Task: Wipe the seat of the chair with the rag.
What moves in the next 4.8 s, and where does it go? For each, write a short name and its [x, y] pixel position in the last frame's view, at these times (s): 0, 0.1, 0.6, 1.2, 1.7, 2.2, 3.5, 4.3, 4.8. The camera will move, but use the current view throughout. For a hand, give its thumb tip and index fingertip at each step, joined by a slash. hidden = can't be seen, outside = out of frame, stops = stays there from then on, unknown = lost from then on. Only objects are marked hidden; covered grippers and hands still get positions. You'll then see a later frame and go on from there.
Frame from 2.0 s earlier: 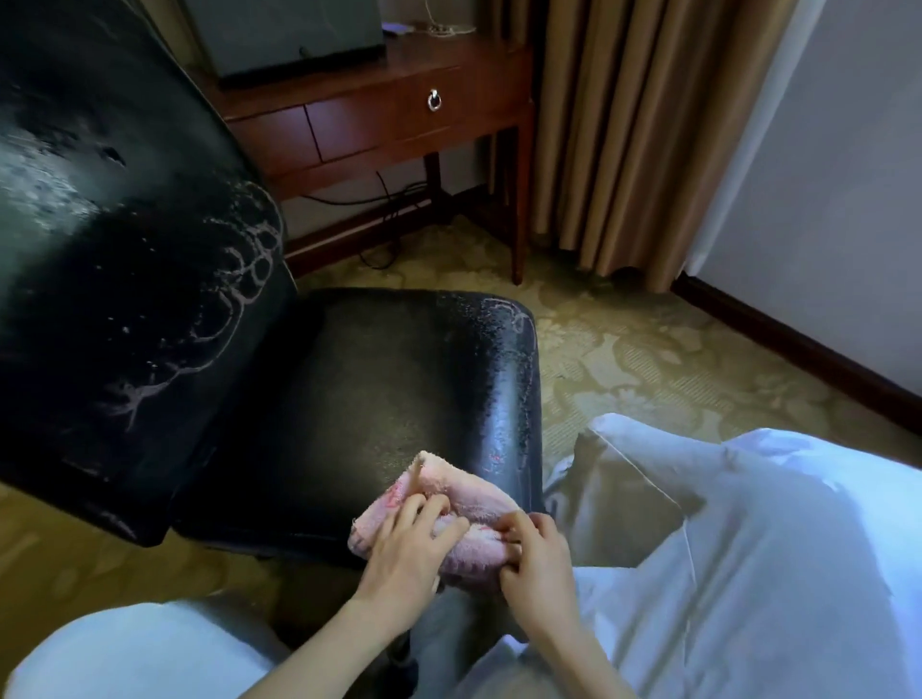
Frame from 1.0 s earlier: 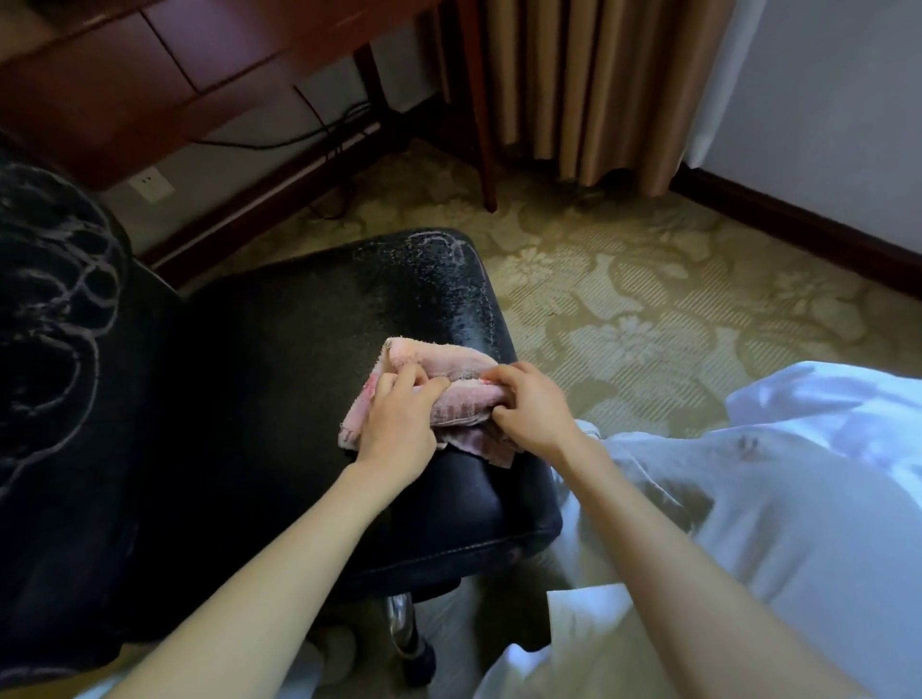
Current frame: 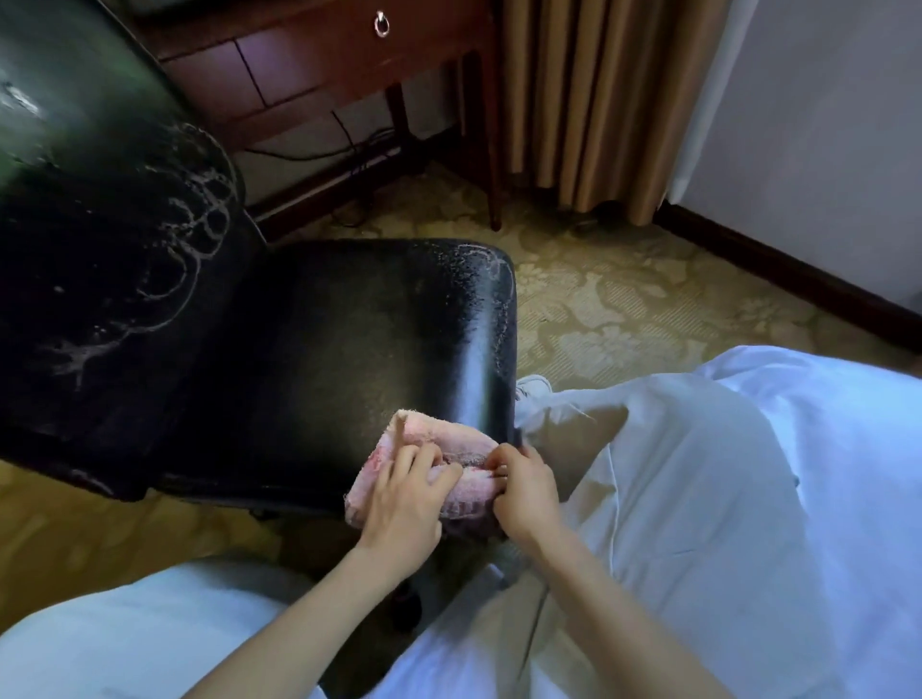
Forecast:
pink rag: [429, 467] [428, 462] [447, 340] [451, 262] [432, 377] [436, 347] [361, 421] [412, 257] [447, 304]
left hand: [421, 532]/[453, 480] [429, 523]/[457, 471] [448, 367]/[464, 329] [451, 280]/[465, 251] [424, 431]/[458, 386] [425, 379]/[456, 346] [322, 477]/[364, 432] [401, 274]/[414, 246] [435, 327]/[459, 308]
right hand: [507, 484]/[484, 461] [505, 482]/[485, 457] [506, 357]/[487, 335] [498, 279]/[485, 259] [498, 401]/[477, 379] [498, 361]/[477, 344] [398, 460]/[392, 447] [453, 253]/[440, 237] [488, 325]/[481, 305]

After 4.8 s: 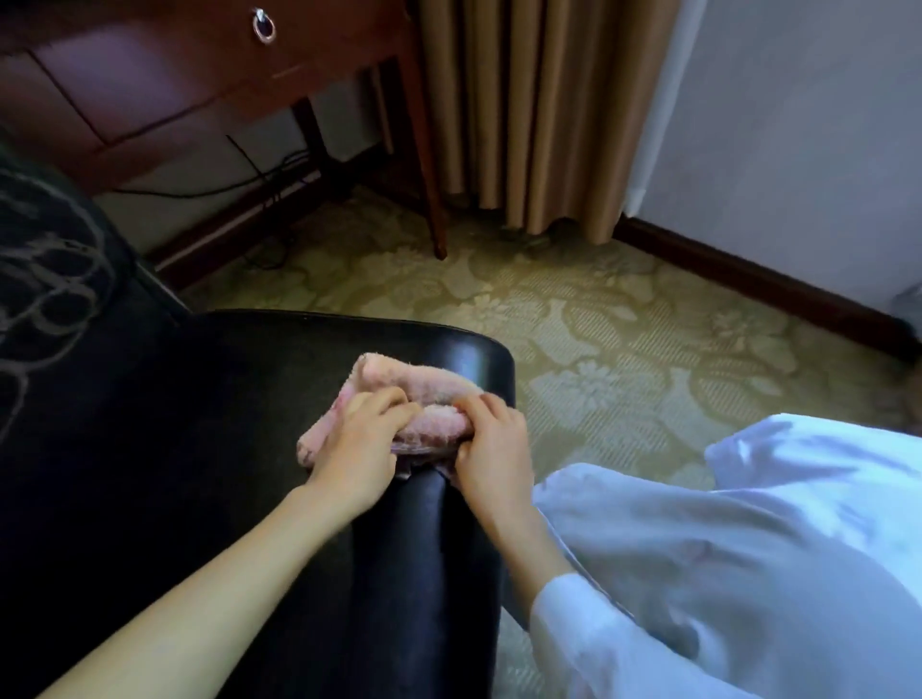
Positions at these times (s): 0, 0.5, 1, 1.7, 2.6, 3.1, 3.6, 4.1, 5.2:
pink rag: [401, 409] [379, 627] [459, 422] [442, 452] outside outside [345, 442] outside [109, 425]
left hand: [386, 444]/[418, 409] outside/[408, 629] [461, 447]/[480, 416] [443, 477]/[474, 447] outside outside [343, 464]/[348, 431] outside/[128, 698] [100, 423]/[80, 388]
right hand: [464, 441]/[449, 403] [485, 677]/[446, 619] [534, 461]/[511, 423] [519, 520]/[500, 465] outside outside/[438, 658] [431, 440]/[399, 410] outside/[168, 677] [164, 398]/[139, 371]

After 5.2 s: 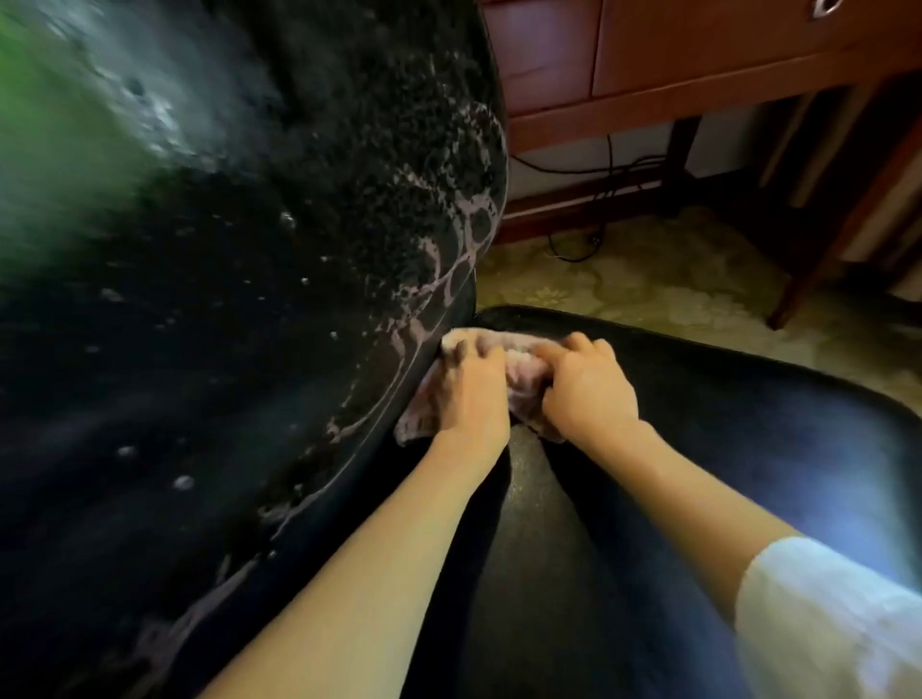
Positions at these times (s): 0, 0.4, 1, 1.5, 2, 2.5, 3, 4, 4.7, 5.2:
pink rag: [490, 379] [526, 350] outside outside [549, 341] [563, 364] outside outside outside outside
left hand: [487, 375]/[483, 331] [521, 363]/[523, 303] outside/[354, 684] outside/[401, 608] [545, 352]/[548, 305] [546, 393]/[567, 332] outside outside outside outside
right hand: [551, 381]/[535, 340] [592, 357]/[570, 316] outside/[402, 696] outside/[465, 647] [623, 356]/[596, 310] [632, 393]/[618, 345] outside outside outside outside

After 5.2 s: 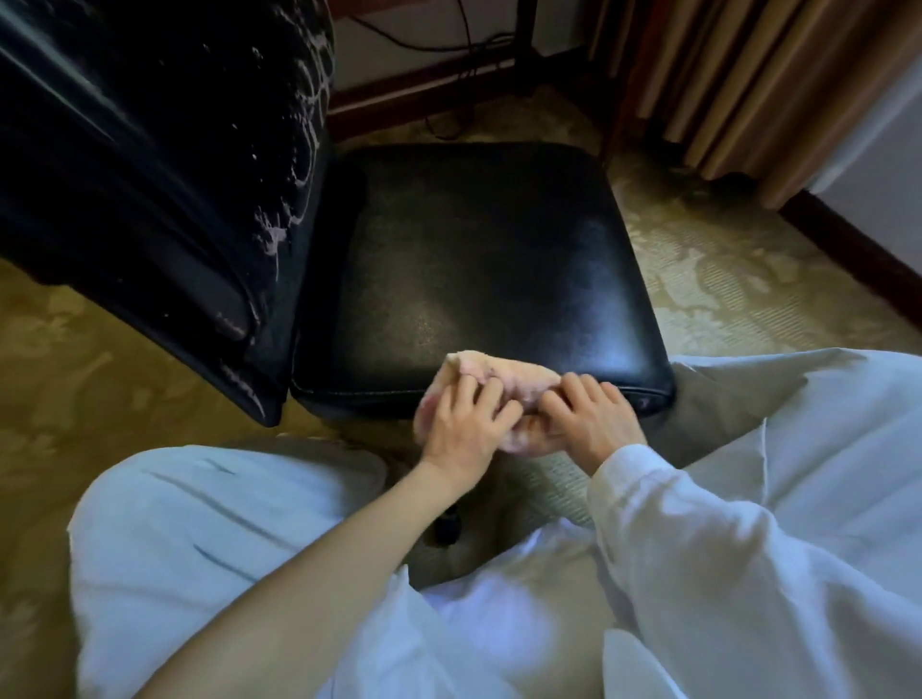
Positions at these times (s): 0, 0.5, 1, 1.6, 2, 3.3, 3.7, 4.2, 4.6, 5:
pink rag: [493, 399] [379, 403] [385, 399] [594, 386] [467, 400] [496, 400] [318, 399] [459, 402] [528, 394] [348, 391]
left hand: [499, 416]/[506, 414] [352, 458]/[372, 419] [379, 420]/[392, 412] [587, 422]/[605, 408] [449, 417]/[455, 415] [483, 421]/[493, 420] [274, 445]/[300, 415] [451, 426]/[462, 417] [519, 421]/[525, 419] [306, 420]/[326, 400]
right hand: [559, 424]/[551, 404] [443, 440]/[411, 397] [459, 446]/[435, 410] [645, 423]/[653, 377] [523, 449]/[503, 402] [568, 436]/[547, 394] [386, 450]/[354, 404] [530, 440]/[514, 410] [597, 444]/[577, 390] [412, 435]/[379, 380]

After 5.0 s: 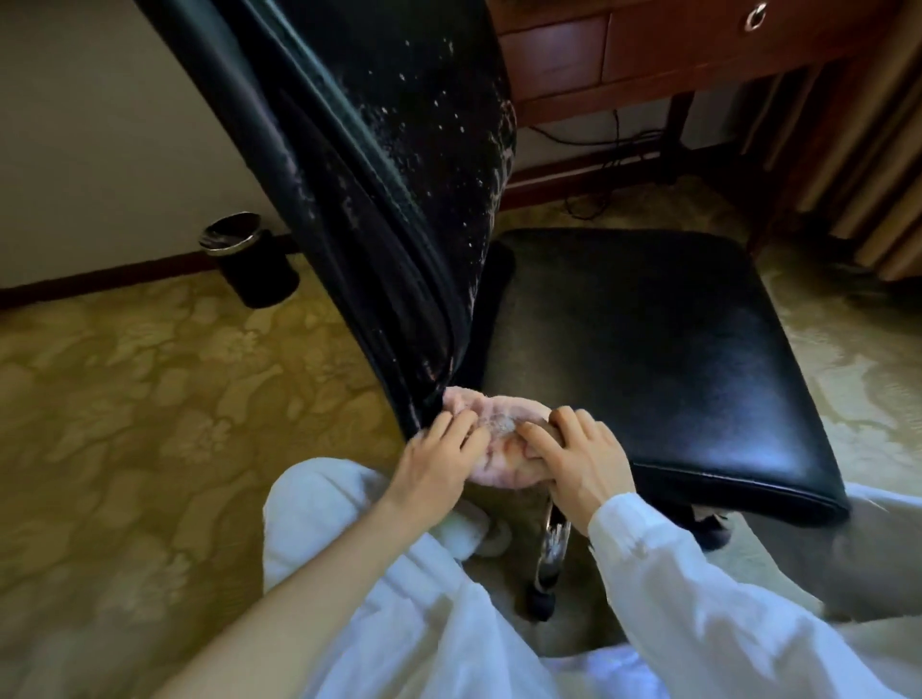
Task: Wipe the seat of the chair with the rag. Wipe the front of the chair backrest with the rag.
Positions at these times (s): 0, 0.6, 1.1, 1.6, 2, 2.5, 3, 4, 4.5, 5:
pink rag: [497, 437] [265, 152] [338, 299] [274, 191] [212, 89] [283, 198] [320, 273] [331, 301] [396, 414] [331, 255]
left hand: [462, 455]/[478, 441] [141, 151]/[147, 107] [290, 350]/[311, 292] [233, 232]/[205, 181] [218, 152]/[161, 65] [278, 239]/[247, 180] [313, 318]/[284, 265] [309, 355]/[288, 292] [366, 445]/[366, 406] [275, 292]/[263, 241]
right hand: [545, 490]/[525, 433] [351, 167]/[307, 79] [411, 329]/[388, 283] [328, 176]/[303, 135] [276, 116]/[232, 24] [321, 227]/[305, 164] [340, 295]/[336, 242] [364, 319]/[361, 264] [426, 427]/[414, 393] [390, 229]/[377, 191]

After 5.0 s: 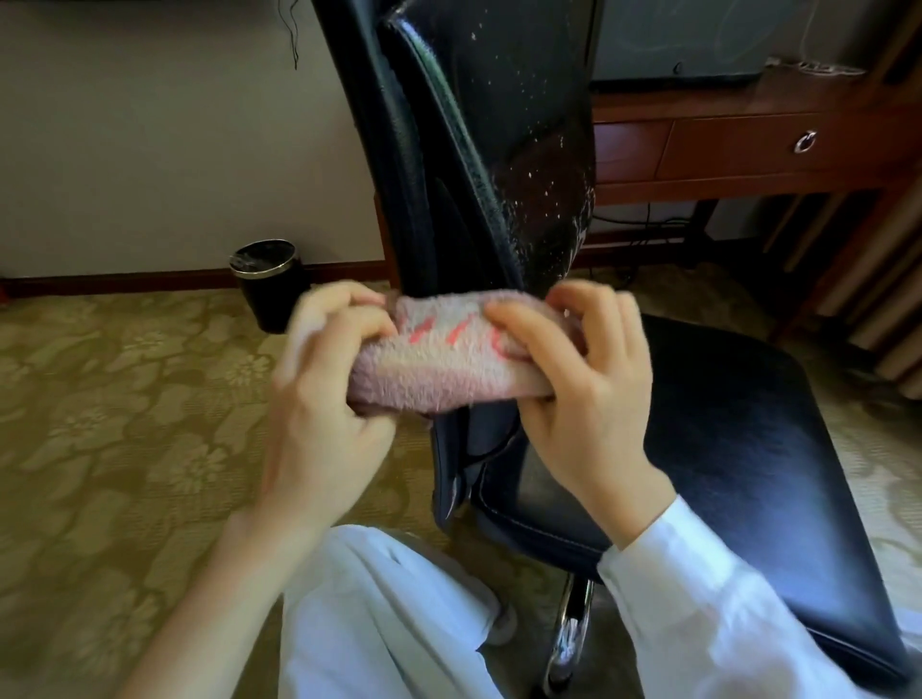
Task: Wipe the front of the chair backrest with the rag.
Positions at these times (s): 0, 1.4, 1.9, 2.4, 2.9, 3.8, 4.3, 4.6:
pink rag: [452, 350] [420, 348] [419, 405] [420, 455] [406, 361] [414, 436] [379, 208] [381, 211]
left hand: [382, 377]/[386, 328] [386, 393]/[383, 341] [390, 434]/[392, 400] [391, 481]/[399, 446] [376, 384]/[372, 347] [392, 457]/[399, 429] [338, 233]/[338, 189] [334, 225]/[340, 192]
right hand: [520, 333]/[511, 293] [460, 331]/[459, 315] [457, 398]/[445, 385] [447, 468]/[441, 445] [441, 375]/[438, 339] [441, 436]/[437, 418] [438, 206]/[423, 167] [439, 217]/[429, 184]

